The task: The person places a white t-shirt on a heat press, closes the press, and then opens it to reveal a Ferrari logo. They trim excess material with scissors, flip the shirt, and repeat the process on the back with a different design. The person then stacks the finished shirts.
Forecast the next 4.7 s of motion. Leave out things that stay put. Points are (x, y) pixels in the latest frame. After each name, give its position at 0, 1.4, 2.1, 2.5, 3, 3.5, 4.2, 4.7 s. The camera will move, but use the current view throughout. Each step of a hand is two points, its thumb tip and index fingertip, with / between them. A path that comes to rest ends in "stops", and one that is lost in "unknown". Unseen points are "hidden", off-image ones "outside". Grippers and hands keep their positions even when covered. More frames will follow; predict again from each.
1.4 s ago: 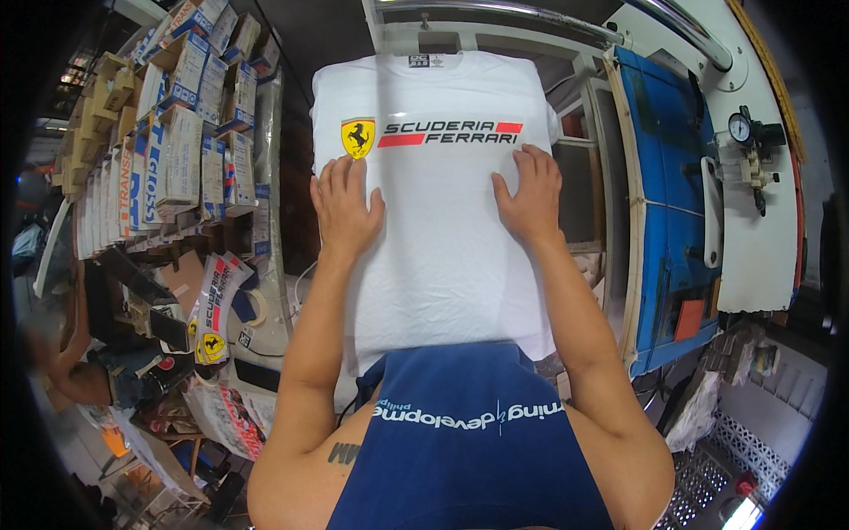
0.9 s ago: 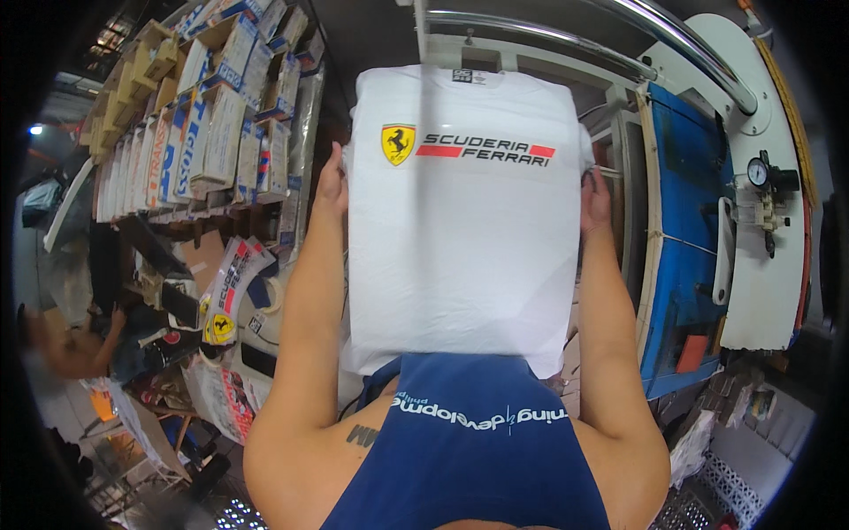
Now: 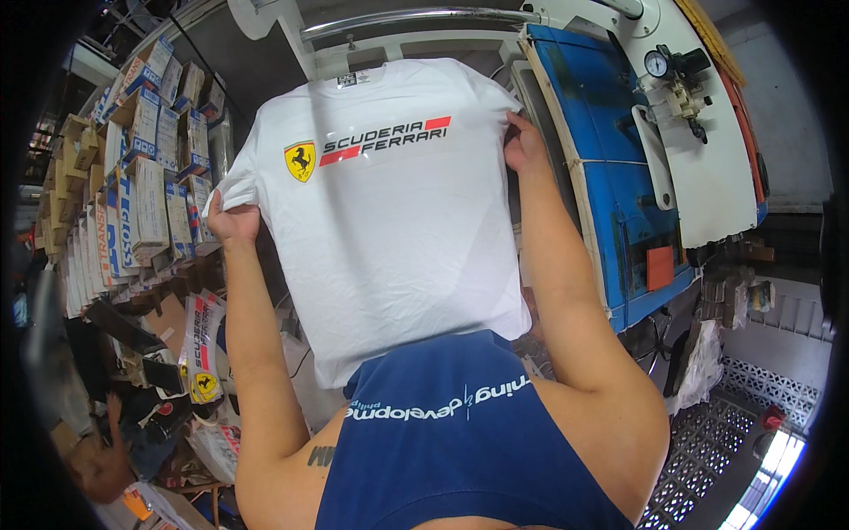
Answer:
left hand: (215, 190)/(229, 172) (317, 204)/(307, 181) (303, 186)/(297, 180) (257, 175)/(276, 167) (234, 184)/(249, 169) (230, 184)/(245, 169) (294, 202)/(288, 190) (306, 216)/(298, 204)
right hand: (504, 112)/(503, 102) (439, 170)/(449, 146) (459, 145)/(468, 134) (504, 121)/(476, 128) (491, 109)/(488, 106) (500, 109)/(504, 106) (537, 179)/(544, 166) (617, 217)/(620, 213)

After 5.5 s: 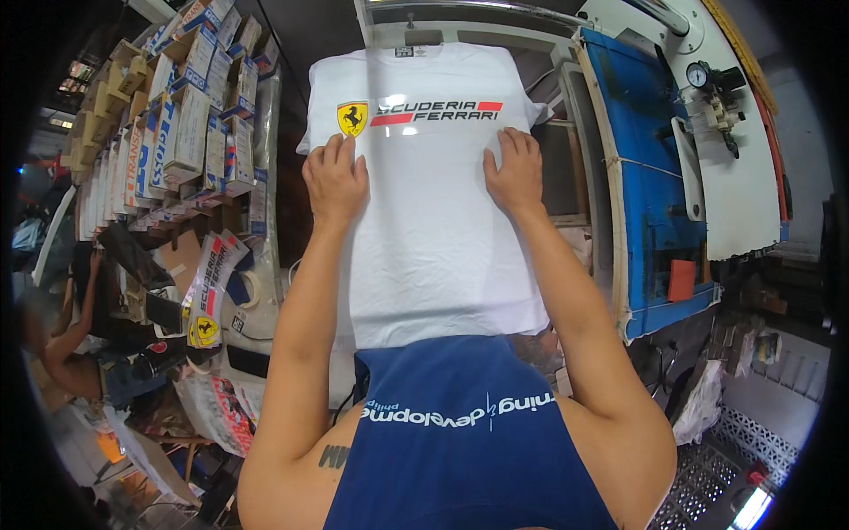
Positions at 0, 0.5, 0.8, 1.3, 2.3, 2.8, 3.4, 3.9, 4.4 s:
blue heat press head with control box: (670, 175) (670, 175) (670, 175) (668, 175) (438, 275) (402, 279) (419, 336) (397, 383) (397, 383)
left hand: (361, 161)/(349, 138) (350, 135)/(340, 125) (283, 191)/(284, 191) (338, 317)/(338, 315) (354, 345)/(358, 342) (354, 364)/(355, 363) (391, 426)/(392, 423) (458, 516)/(458, 523) (449, 516)/(453, 524)
right hand: (489, 153)/(502, 132) (506, 133)/(513, 125) (723, 242)/(726, 246) (691, 230)/(707, 241) (439, 282)/(554, 239) (408, 287)/(433, 268) (402, 243)/(425, 209) outside outside

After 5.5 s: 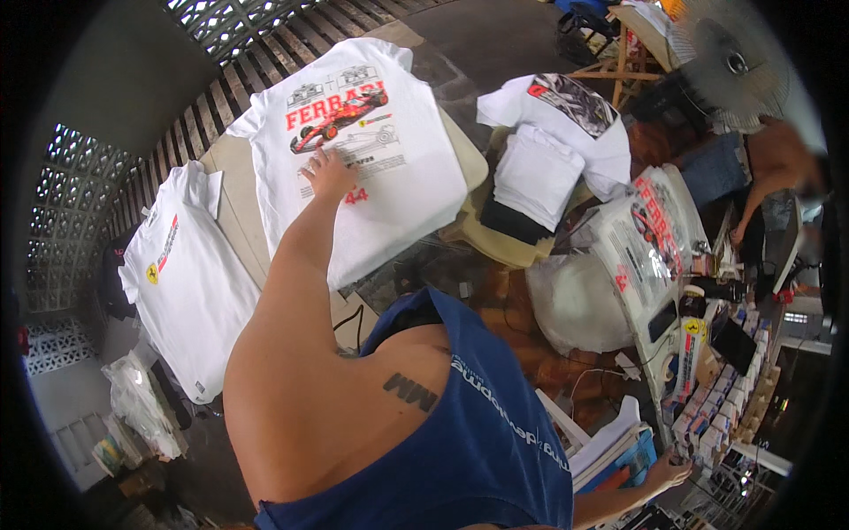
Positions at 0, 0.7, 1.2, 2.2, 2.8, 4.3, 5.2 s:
blue heat press head with control box: (624, 470) (624, 470) (624, 470) (622, 511) (625, 508) (618, 506) outside
left hand: (353, 167)/(336, 147) (661, 432)/(638, 451) (611, 362)/(608, 355) (636, 414)/(632, 410) unknown
right hand: (674, 447)/(694, 459) (618, 435)/(603, 417) (646, 408)/(651, 403) (634, 510)/(629, 522) (639, 505)/(628, 515) (636, 507)/(624, 516) outside

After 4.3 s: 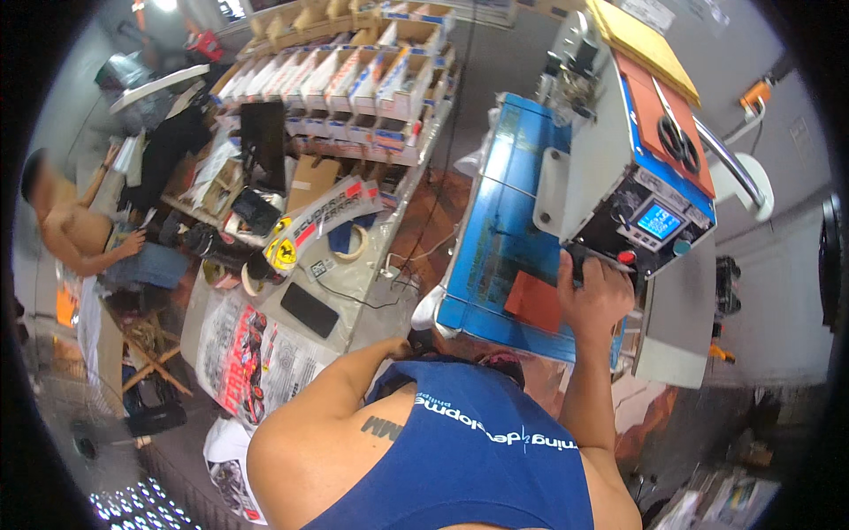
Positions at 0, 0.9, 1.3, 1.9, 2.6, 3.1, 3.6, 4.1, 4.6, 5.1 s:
white t-shirt with Scuderia Ferrari logo: (426, 310) (426, 310) (426, 310) (520, 248) (542, 234) (520, 237) (512, 249) (531, 229) (532, 238) (551, 238)
blue heat press head with control box: (564, 219) (664, 251) (702, 267) (710, 271) stops
left hand: (414, 356)/(406, 359) (398, 355)/(395, 352) (400, 290)/(414, 298) (386, 279)/(392, 280) (425, 241)/(423, 232) (492, 145)/(489, 143) (482, 120)/(475, 120) (508, 97)/(500, 94) (566, 139)/(559, 137) (601, 158)/(600, 156)
right hand: (564, 252)/(584, 275) (681, 308)/(686, 321) (719, 321)/(722, 326) (626, 348)/(619, 348) (660, 327)/(662, 328) (622, 218)/(619, 218) (604, 179)/(607, 185) (625, 145)/(629, 151) (612, 256)/(613, 260) (610, 293)/(608, 300)

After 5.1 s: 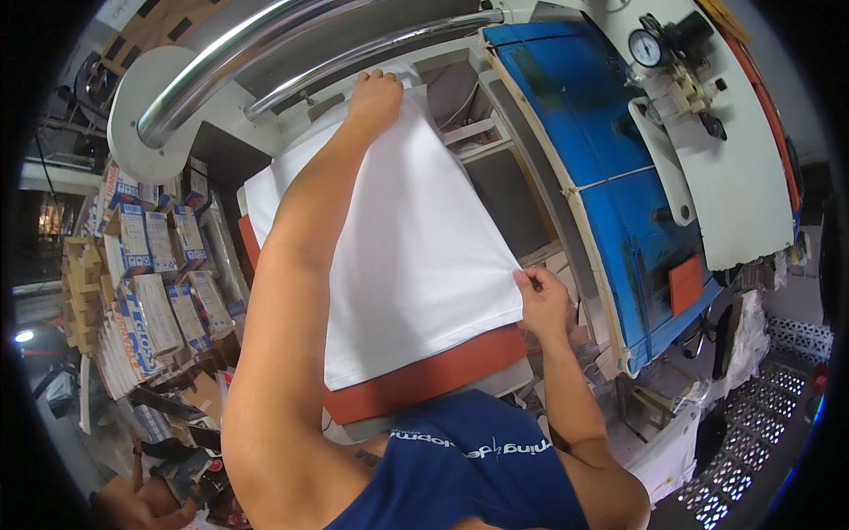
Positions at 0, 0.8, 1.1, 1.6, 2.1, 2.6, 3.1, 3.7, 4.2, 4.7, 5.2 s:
white t-shirt with Scuderia Ferrari logo: (411, 238) (405, 239) (392, 251) (379, 269) stops
left hand: (393, 97)/(392, 94) (341, 188)/(341, 178) (343, 352)/(335, 341) (373, 359)/(354, 337) (382, 379)/(358, 350) (193, 370)/(186, 364) (152, 293)/(153, 284) (146, 297)/(143, 296) (138, 304)/(139, 299) (149, 304)/(150, 294) (152, 310)/(150, 296)
right hand: (515, 274)/(519, 276) (523, 295)/(530, 301) (530, 273)/(514, 270) (528, 261)/(543, 246) (455, 329)/(459, 300) (427, 375)/(417, 356) (444, 387)/(443, 376) stops

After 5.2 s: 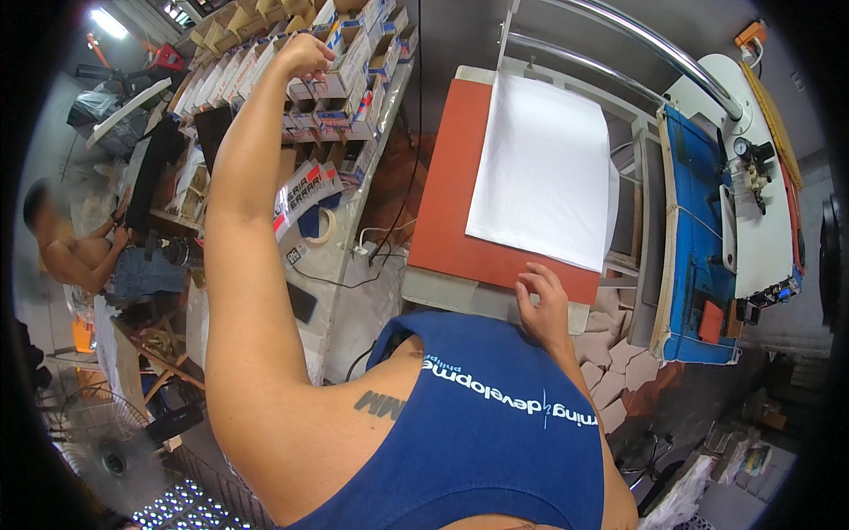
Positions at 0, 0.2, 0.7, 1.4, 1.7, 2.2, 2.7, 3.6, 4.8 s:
small black-and-white label transfer: hidden hidden hidden (326, 52) (329, 55) (321, 57) (374, 75) (512, 227) (540, 231)
left hand: (327, 65)/(332, 58) (331, 60)/(331, 59) (340, 60)/(331, 67) (318, 56)/(314, 48) (323, 52)/(320, 49) (320, 52)/(317, 44) (363, 85)/(365, 89) (458, 240)/(470, 234) (463, 235)/(465, 226)

